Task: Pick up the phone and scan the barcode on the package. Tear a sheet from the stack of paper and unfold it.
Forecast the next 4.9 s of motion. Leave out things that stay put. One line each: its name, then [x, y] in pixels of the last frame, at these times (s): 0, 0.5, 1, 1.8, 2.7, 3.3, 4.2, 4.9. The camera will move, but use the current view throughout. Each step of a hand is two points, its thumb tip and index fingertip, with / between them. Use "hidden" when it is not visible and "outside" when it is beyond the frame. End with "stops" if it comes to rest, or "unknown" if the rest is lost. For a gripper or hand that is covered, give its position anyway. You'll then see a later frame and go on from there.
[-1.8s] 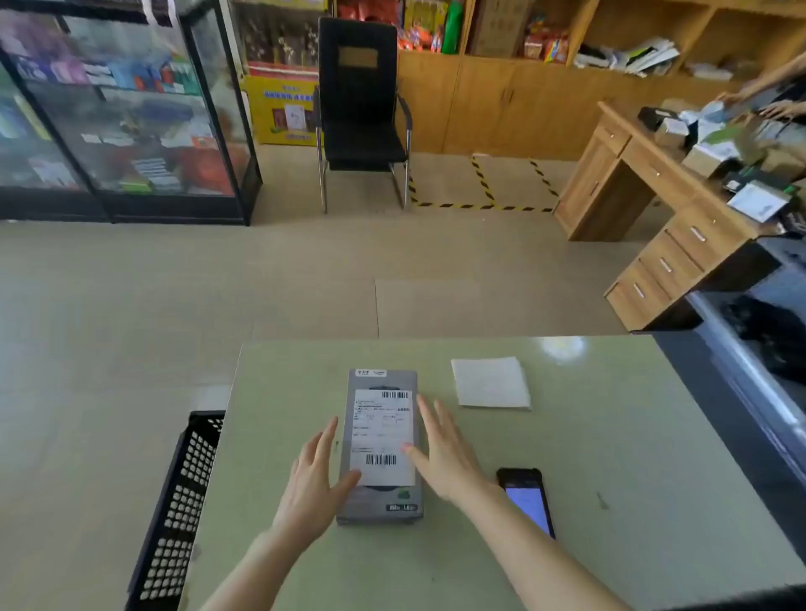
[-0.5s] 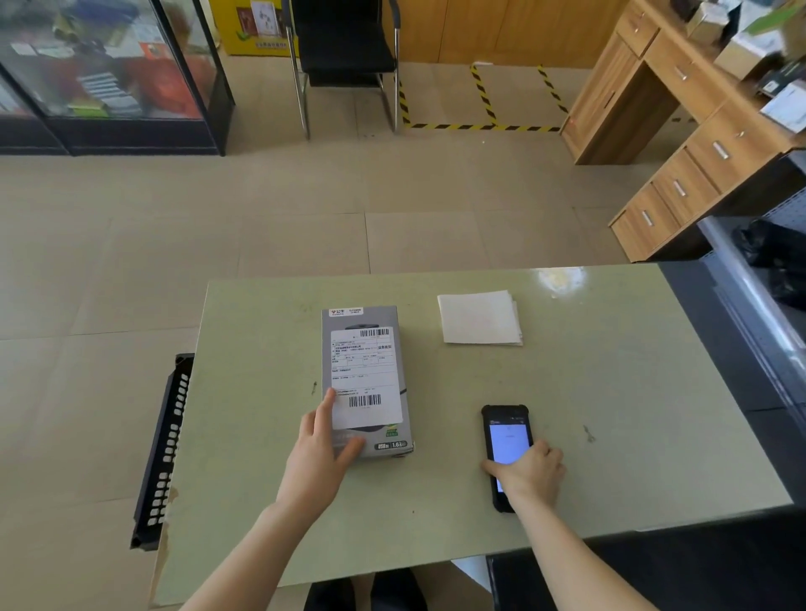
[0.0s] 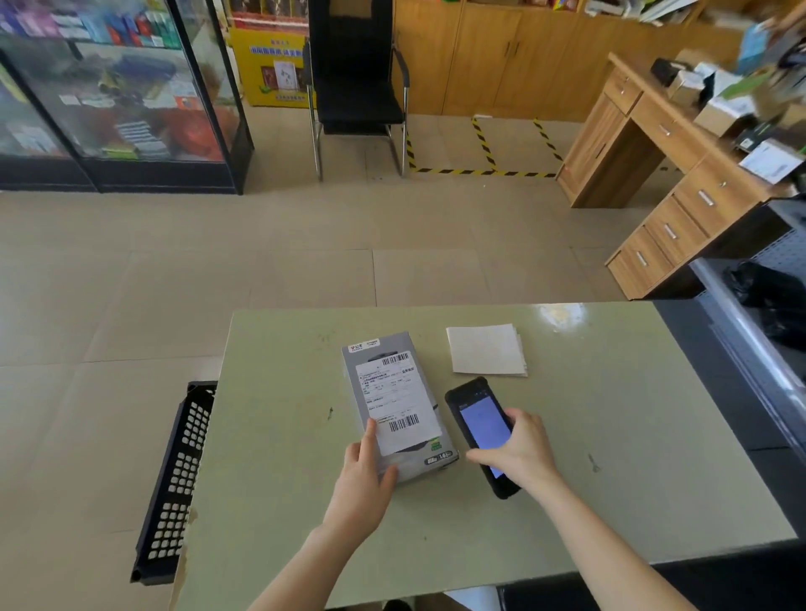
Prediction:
black smartphone: [486, 435] [486, 481] [488, 500] [509, 467] stops
left hand: [393, 461]/[370, 414] [390, 437]/[385, 389] [390, 447]/[382, 390] [395, 440]/[383, 391] [390, 443]/[369, 389] [424, 375]/[418, 340] [439, 363]/[434, 333] [469, 373]/[460, 353]
right hand: [468, 456]/[494, 424] [470, 507]/[497, 449] [469, 524]/[501, 474] [491, 481]/[527, 468] [426, 438]/[423, 426] [449, 366]/[469, 358] [469, 350]/[476, 359] [505, 352]/[502, 353]

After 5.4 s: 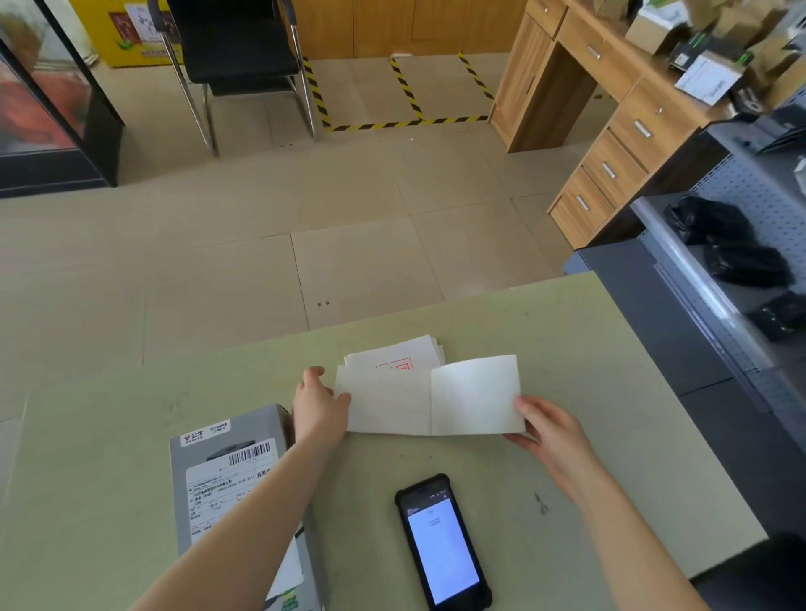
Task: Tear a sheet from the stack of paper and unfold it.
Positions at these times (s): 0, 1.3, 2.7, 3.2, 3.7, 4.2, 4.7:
white sticker sheet with red stamp: [476, 396] [435, 411] [379, 387] [373, 424] [384, 405] [398, 370] [406, 382]
white sticker sheet with red stamp: [384, 401] [347, 405] hidden hidden [360, 395] [361, 350] [346, 365]
left hand: [343, 397]/[322, 373] [322, 393]/[321, 386] [369, 390]/[370, 390] [348, 420]/[353, 414] [341, 435]/[342, 409] [353, 389]/[346, 385] [356, 417]/[348, 405]
right hand: [517, 403]/[506, 405] [372, 394]/[400, 370] [365, 401]/[381, 404] [357, 440]/[372, 444] [378, 471]/[374, 446] [426, 381]/[432, 370] [437, 378]/[431, 364]

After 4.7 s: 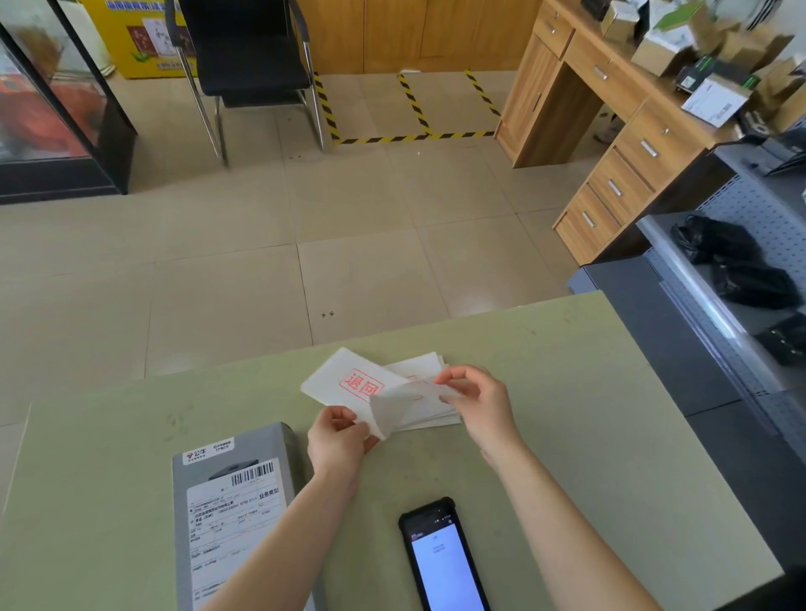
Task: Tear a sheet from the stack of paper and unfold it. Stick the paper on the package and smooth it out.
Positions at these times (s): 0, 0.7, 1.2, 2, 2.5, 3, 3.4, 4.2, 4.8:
white sticker sheet with red stamp: [413, 403] [457, 410] [467, 392] [491, 421] [507, 426] [411, 438] [228, 546] outside outside
white sticker sheet with red stamp: [353, 384] [369, 391] [373, 411] [375, 415] [381, 411] hidden hidden [297, 562] [297, 562]
left hand: [361, 437]/[354, 424] [392, 444]/[368, 414] [404, 426]/[409, 384] [408, 422]/[404, 383] [419, 422]/[418, 385] [327, 427]/[336, 415] [95, 561]/[109, 554] outside outside
right hand: [444, 399]/[439, 386] [486, 415]/[509, 385] [500, 372]/[502, 373] [528, 415]/[527, 420] [546, 421]/[545, 421] [464, 417]/[458, 420] [315, 494]/[316, 475] outside outside

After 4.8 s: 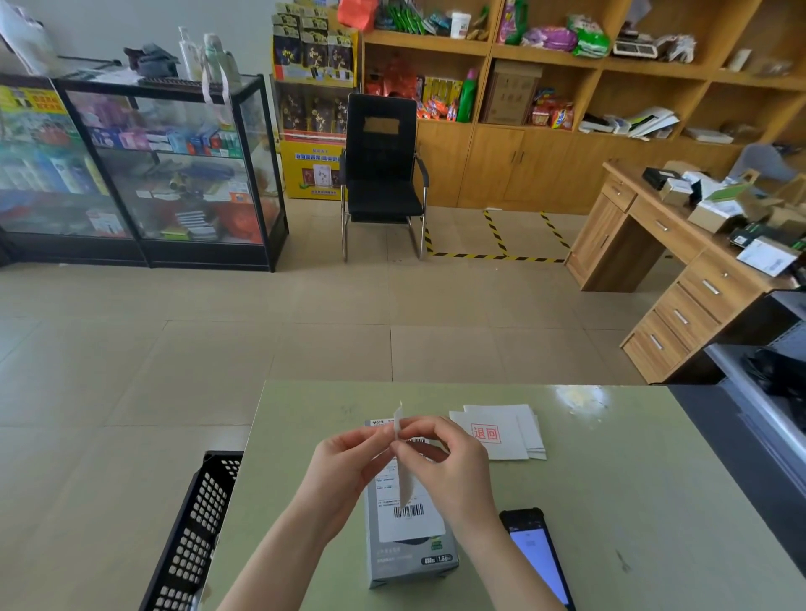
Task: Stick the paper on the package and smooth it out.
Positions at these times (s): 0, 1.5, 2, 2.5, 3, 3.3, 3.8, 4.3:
white sticker sheet with red stamp: [402, 459] [410, 475] [406, 476] [407, 476] [406, 474] [407, 472] [407, 469] [395, 463]
left hand: [394, 429]/[404, 432] [392, 443]/[399, 445] [393, 441]/[398, 450] [394, 441]/[401, 447] stops

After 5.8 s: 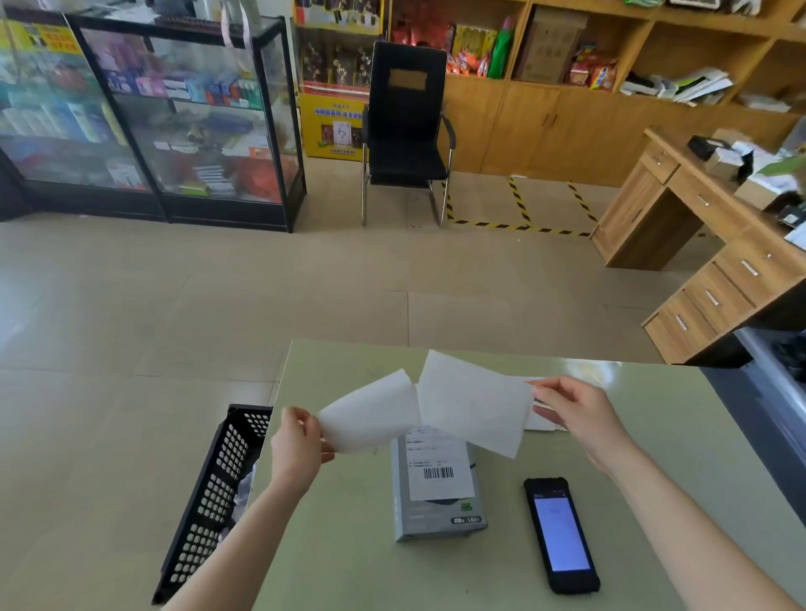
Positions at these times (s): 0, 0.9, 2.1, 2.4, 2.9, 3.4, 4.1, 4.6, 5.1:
gray package box with shipping label: [437, 469] [437, 469] [408, 453] [398, 452] [426, 455] [438, 457] [432, 449] [450, 462] [447, 462]
white sticker sheet with red stamp: [472, 403] [504, 411] [508, 417] [504, 419] [513, 416] [529, 401] [560, 427] [516, 451] [482, 446]
translucent white backing paper: [369, 413] [346, 412] stops
left hand: [307, 421]/[313, 422] [344, 459]/[342, 464] [377, 471]/[371, 440] [425, 457]/[380, 452] [442, 468]/[401, 427] [433, 464]/[427, 414] [462, 475]/[420, 412] [429, 491]/[412, 432] [441, 473]/[443, 476]
right hand: [535, 391]/[528, 394] [539, 398]/[533, 401] [539, 402]/[518, 404] [534, 406]/[514, 406] [547, 406]/[543, 407] [572, 412]/[566, 405] [581, 434]/[580, 424] [572, 425]/[558, 395] [525, 411]/[502, 388]

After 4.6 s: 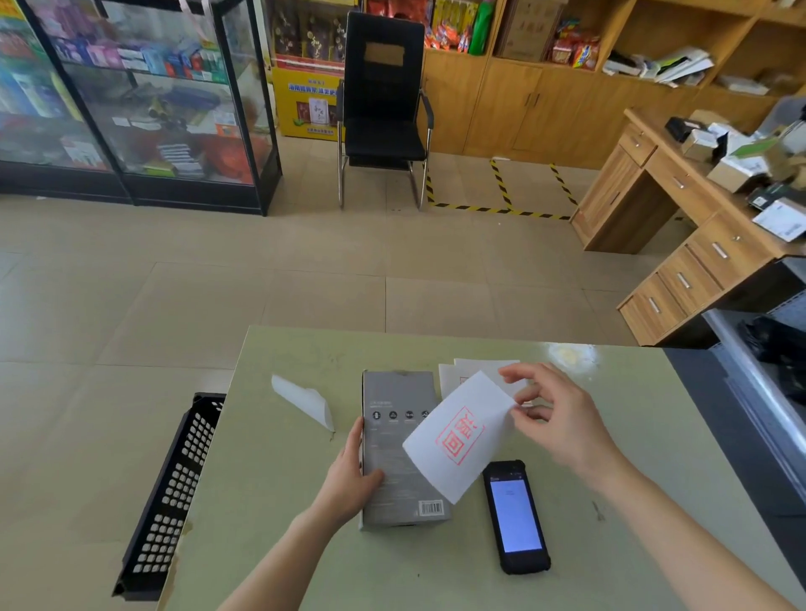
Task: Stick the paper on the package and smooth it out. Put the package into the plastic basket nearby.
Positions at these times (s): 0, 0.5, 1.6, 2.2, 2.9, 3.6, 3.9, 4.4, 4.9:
white sticker sheet with red stamp: [458, 436] [430, 431] [403, 433] stops
translucent white backing paper: [304, 401] [304, 401] [304, 401] [304, 401] [304, 401] [304, 401] [286, 389] [129, 452] [132, 463]
left hand: [378, 477]/[365, 418] [388, 459]/[390, 463] [372, 463]/[366, 452] [394, 461]/[391, 396] [403, 560]/[382, 492] [274, 470]/[279, 455] [198, 477]/[214, 470] [127, 483]/[127, 464] [113, 498]/[123, 479]
right hand: [516, 409]/[500, 379] [473, 395]/[451, 372] [415, 385]/[409, 382] [404, 417]/[408, 382] [417, 550]/[422, 498] [298, 432]/[299, 406] [293, 423]/[296, 412] [129, 462]/[145, 450] [137, 478]/[150, 462]

